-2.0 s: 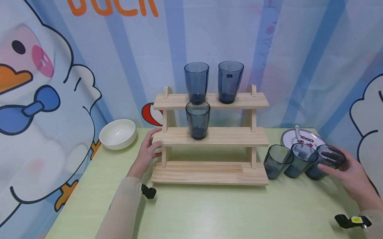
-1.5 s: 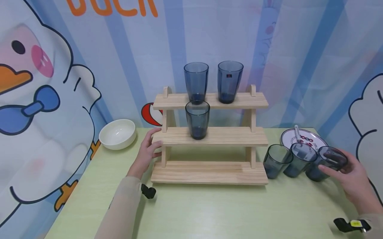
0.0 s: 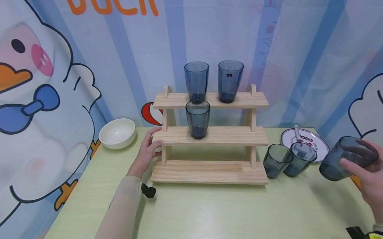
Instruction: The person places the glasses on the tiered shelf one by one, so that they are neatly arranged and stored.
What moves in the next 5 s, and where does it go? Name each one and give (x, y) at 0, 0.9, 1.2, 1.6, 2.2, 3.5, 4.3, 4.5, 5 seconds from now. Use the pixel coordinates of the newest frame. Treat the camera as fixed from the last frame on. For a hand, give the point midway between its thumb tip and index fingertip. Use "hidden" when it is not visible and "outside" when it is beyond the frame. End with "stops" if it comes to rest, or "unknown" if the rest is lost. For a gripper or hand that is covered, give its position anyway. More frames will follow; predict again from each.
dark blue-gray drinking glass: (348, 159) (307, 139) (289, 135) (269, 131) (248, 126) (230, 120) stops
right hand: (336, 147) (298, 129) (281, 125) (262, 122) (242, 117) (225, 109) (225, 110) (226, 110) (236, 114)

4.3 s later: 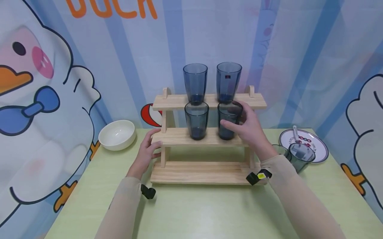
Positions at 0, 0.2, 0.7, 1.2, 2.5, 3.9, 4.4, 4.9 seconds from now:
dark blue-gray drinking glass: (300, 158) (300, 158) (300, 158) (300, 158) (300, 158) (297, 164) (305, 168) (315, 168)
right hand: (224, 111) (224, 111) (234, 115) (256, 125) (292, 147) (291, 152) (297, 155) (307, 154)

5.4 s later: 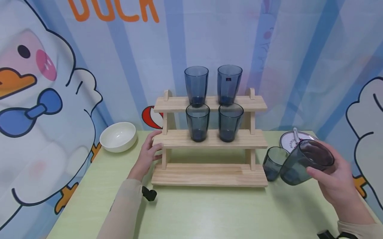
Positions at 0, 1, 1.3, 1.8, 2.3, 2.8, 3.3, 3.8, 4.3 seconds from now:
dark blue-gray drinking glass: (306, 162) (246, 159) (234, 160) (220, 159) (210, 159) (202, 160) (199, 160) stops
right hand: (298, 151) (241, 151) (230, 152) (215, 151) (205, 151) (198, 153) (196, 152) (196, 152) (209, 155)

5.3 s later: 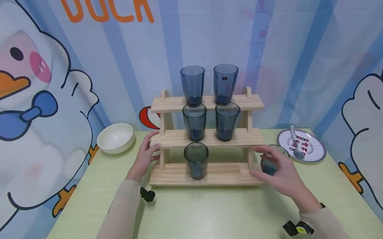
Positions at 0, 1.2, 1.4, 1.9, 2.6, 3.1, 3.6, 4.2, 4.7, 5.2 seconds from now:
dark blue-gray drinking glass: (274, 161) (274, 161) (274, 161) (274, 161) (275, 163) (277, 164) (279, 166) (286, 164) (276, 163) (257, 160)
right hand: (248, 156) (270, 148) (269, 150) (266, 152) (267, 152) (269, 154) (273, 155) (279, 153) (269, 153) (251, 151)

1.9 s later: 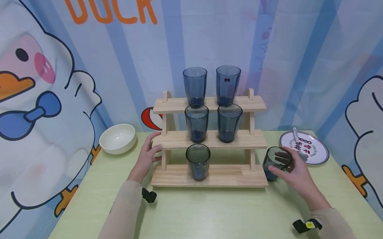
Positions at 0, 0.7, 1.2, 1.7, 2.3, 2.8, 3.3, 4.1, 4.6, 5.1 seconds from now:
dark blue-gray drinking glass: (276, 163) (278, 165) (279, 166) (282, 168) (288, 166) (279, 164) (259, 162) (238, 162) (233, 162) (232, 161)
right hand: (269, 154) (269, 154) (271, 156) (275, 157) (281, 155) (271, 154) (253, 152) (232, 153) (227, 152) (226, 152)

